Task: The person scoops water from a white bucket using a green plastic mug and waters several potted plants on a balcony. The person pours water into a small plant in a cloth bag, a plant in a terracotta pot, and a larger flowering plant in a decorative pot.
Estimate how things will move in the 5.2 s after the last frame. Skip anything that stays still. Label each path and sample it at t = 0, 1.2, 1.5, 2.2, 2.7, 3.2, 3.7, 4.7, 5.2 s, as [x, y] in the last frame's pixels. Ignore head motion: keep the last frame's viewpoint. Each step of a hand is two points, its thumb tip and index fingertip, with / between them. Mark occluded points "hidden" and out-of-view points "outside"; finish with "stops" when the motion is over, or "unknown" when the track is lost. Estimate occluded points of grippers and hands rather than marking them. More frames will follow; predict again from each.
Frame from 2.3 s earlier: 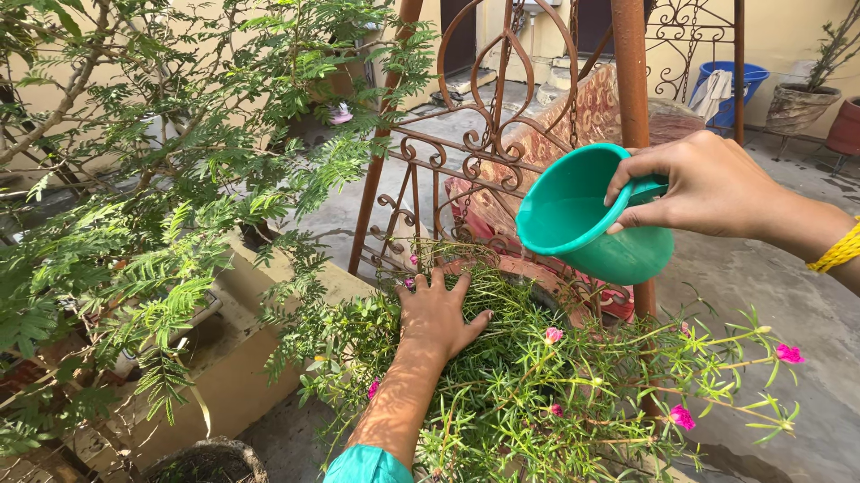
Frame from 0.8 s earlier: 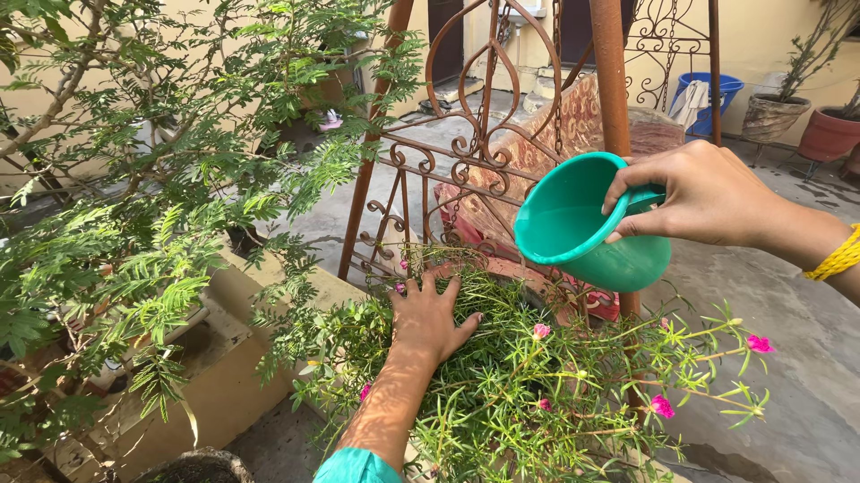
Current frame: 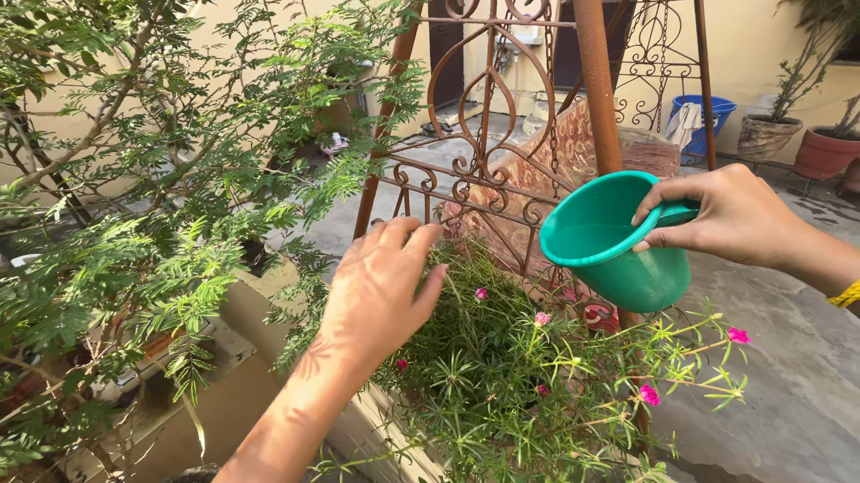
green plastic mug: [617, 241] [630, 275] [608, 285] [587, 276] [620, 240] [655, 257] [664, 270] [628, 270] [612, 270]
trailing plant with pink flowers: [504, 352] [504, 352] [504, 352] [504, 352] [498, 350] [498, 345] [481, 338] [466, 330] [466, 347]
left hand: [439, 267]/[431, 231] [439, 364]/[432, 296] [364, 374]/[336, 307] outside/[479, 459] [537, 401]/[548, 320] outside/[641, 315] [563, 439]/[594, 436] [502, 321]/[451, 299] [521, 364]/[472, 299]
right hand: [638, 247]/[640, 223] [660, 278]/[662, 248] [644, 284]/[652, 259] [615, 274]/[622, 250] [646, 232]/[654, 214] [681, 251]/[690, 231] [688, 265]/[698, 244] [650, 286]/[651, 251] [639, 263]/[637, 239]

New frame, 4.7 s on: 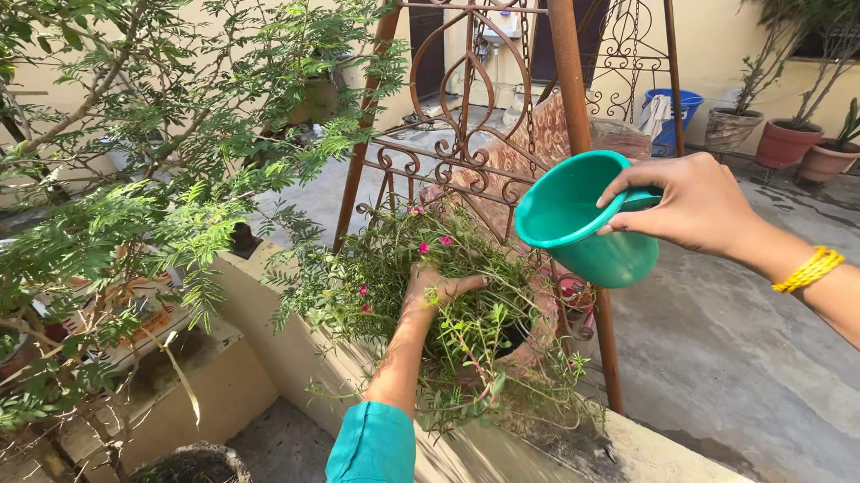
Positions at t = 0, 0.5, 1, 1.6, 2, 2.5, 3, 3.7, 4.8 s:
green plastic mug: [589, 220] [576, 223] [631, 223] [675, 253] [638, 251] [601, 247] [595, 245] [554, 240] [501, 272]
trailing plant with pink flowers: [450, 302] [451, 315] [486, 325] [454, 302] [428, 286] [433, 281] [431, 277] [434, 277] [414, 278]
left hand: [483, 284]/[435, 269] [499, 317]/[455, 265] [552, 254]/[557, 249] [562, 359]/[548, 351] [463, 333]/[496, 339] [481, 357]/[470, 312] [447, 303]/[489, 296] [426, 284]/[460, 266] [413, 290]/[445, 273]
right hand: [607, 232]/[608, 203] [598, 215]/[597, 195] [655, 213]/[657, 195] [702, 245]/[707, 226] [667, 246]/[668, 227] [629, 239]/[628, 222] [628, 238]/[625, 222] [585, 228]/[580, 209] [522, 279]/[521, 251]

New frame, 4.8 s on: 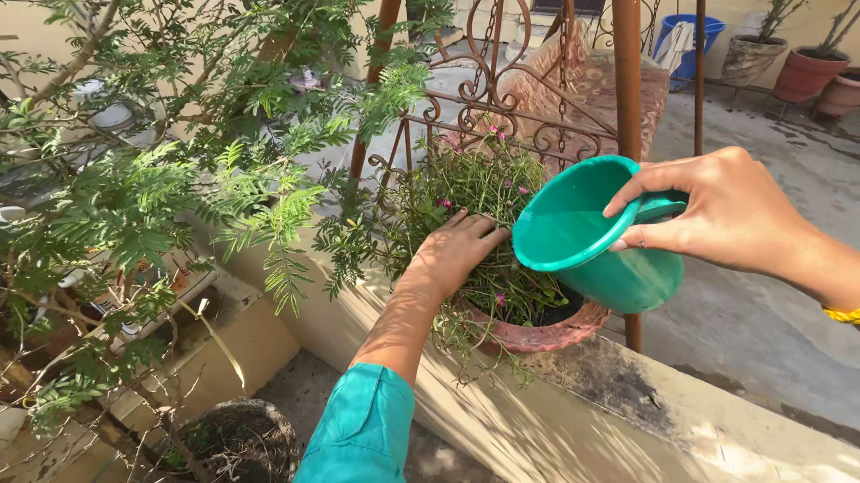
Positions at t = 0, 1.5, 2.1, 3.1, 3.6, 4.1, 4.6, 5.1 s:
green plastic mug: [597, 235] [680, 202] [673, 177] [565, 151] [616, 119] [677, 87] [658, 82] [609, 89]
trailing plant with pink flowers: [470, 239] [495, 229] [496, 233] [488, 259] [502, 242] [528, 236] [569, 249] [563, 253]
left hand: [471, 252]/[506, 233] [468, 259]/[509, 232] [477, 281]/[513, 247] [480, 322]/[421, 326] [424, 281]/[384, 254] [463, 181]/[441, 182] [631, 250]/[577, 203] [630, 269]/[588, 216]
right hand: [625, 243]/[621, 211] [686, 212]/[688, 181] [683, 184]/[670, 151] [570, 154]/[563, 120] [630, 117]/[623, 87] [692, 90]/[687, 54] [675, 88]/[668, 46] [616, 102]/[611, 63]

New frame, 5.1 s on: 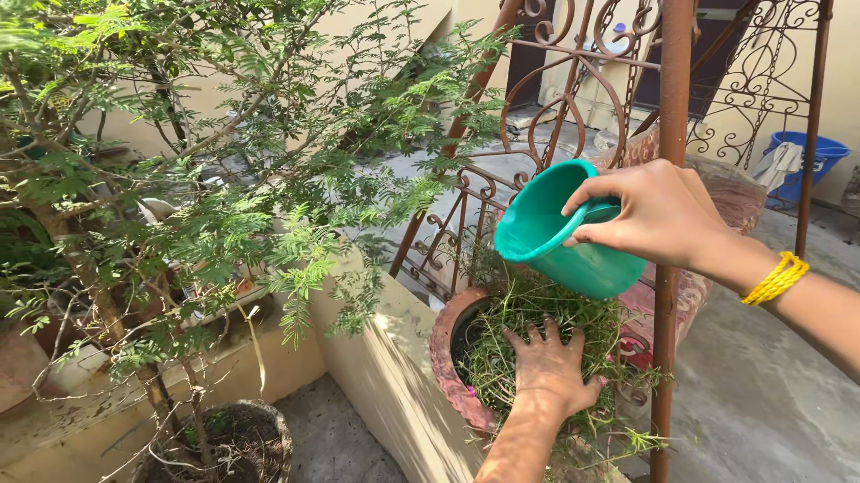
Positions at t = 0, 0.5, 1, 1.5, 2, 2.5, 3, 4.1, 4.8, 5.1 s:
green plastic mug: [567, 231] [552, 234] [566, 237] [464, 284] [448, 296] [438, 309] [401, 314] [413, 280] [434, 260] [438, 259]
trailing plant with pink flowers: [544, 352] [544, 355] [547, 359] [554, 352] [532, 373] [532, 373] [543, 372] [541, 365] [547, 358] [548, 357]
left hand: [601, 385]/[576, 324] [596, 385]/[575, 325] [594, 386]/[576, 325] [594, 397]/[573, 337] [451, 344]/[437, 301] [453, 345]/[413, 332] [402, 356]/[375, 316] [401, 306]/[400, 267] [415, 281]/[416, 254] [419, 283]/[419, 253]
right hand: [569, 243]/[574, 211] [551, 247]/[557, 218] [573, 237]/[574, 211] [494, 286]/[494, 267] [478, 300]/[477, 280] [488, 331]/[503, 256] [521, 389]/[511, 335] [530, 397]/[514, 340] [519, 395]/[513, 340] [521, 395]/[513, 339]

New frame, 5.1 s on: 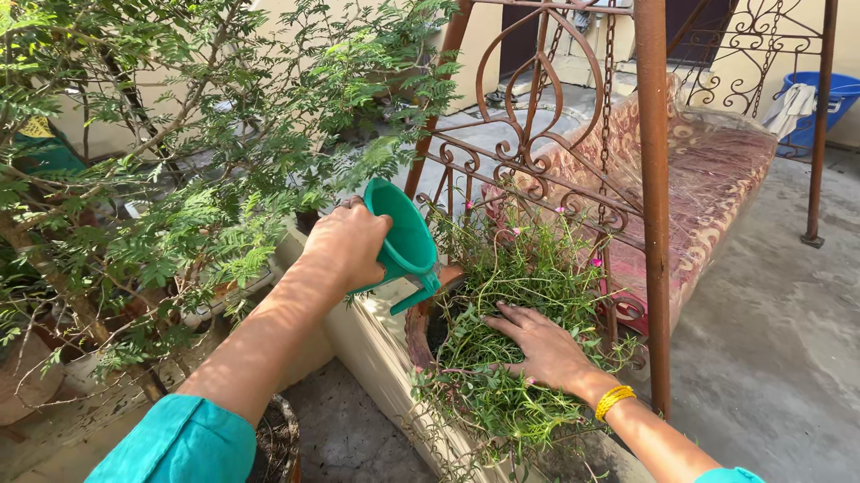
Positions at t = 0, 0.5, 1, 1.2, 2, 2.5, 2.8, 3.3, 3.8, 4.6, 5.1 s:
green plastic mug: [394, 241] [391, 239] [387, 245] [391, 241] [418, 229] [415, 228] [420, 227] [419, 222] [420, 241] [553, 248] [567, 262]
trailing plant with pink flowers: [517, 333] [518, 334] [517, 337] [517, 336] [516, 337] [514, 337] [516, 335] [516, 333] [503, 361] [503, 361] [517, 358]
left hand: [374, 268]/[374, 236] [370, 267]/[371, 235] [363, 273]/[361, 246] [370, 270]/[368, 239] [393, 253]/[393, 227] [393, 253]/[394, 227] [396, 249]/[399, 223] [394, 245]/[397, 219] [424, 253]/[386, 230] [531, 284]/[497, 212] [566, 377]/[515, 296]
right hand: [493, 372]/[485, 316] [491, 374]/[486, 319] [498, 372]/[483, 316] [497, 374]/[484, 316] [495, 372]/[488, 315] [491, 374]/[490, 316] [492, 375]/[491, 316] [493, 375]/[491, 316] [502, 321]/[518, 273] [588, 261]/[593, 233] [587, 281]/[585, 240]

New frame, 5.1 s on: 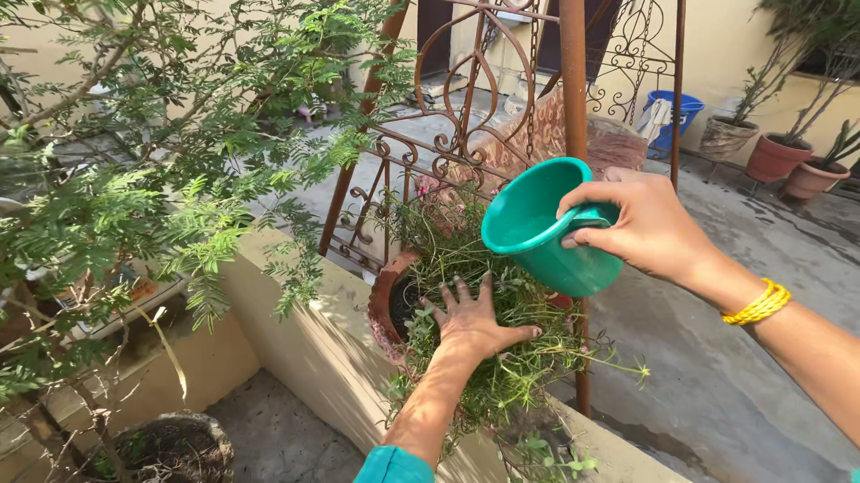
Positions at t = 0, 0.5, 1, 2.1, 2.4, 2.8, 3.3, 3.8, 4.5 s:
green plastic mug: [551, 228] [521, 217] [503, 211] [570, 221] [573, 228] [545, 236] [510, 224] [490, 213] [463, 191]
trailing plant with pink flowers: [490, 329] [492, 335] hidden [493, 333] [489, 333] [484, 342] stops
left hand: [538, 338]/[483, 273] [542, 355]/[493, 285] unknown
right hand: [569, 243]/[566, 208] [532, 232]/[524, 200] [511, 230]/[505, 199] [583, 241]/[572, 208] [586, 251]/[574, 220] [557, 264]/[543, 231] [523, 249]/[508, 216] [505, 235]/[487, 201] [476, 208]/[459, 175]

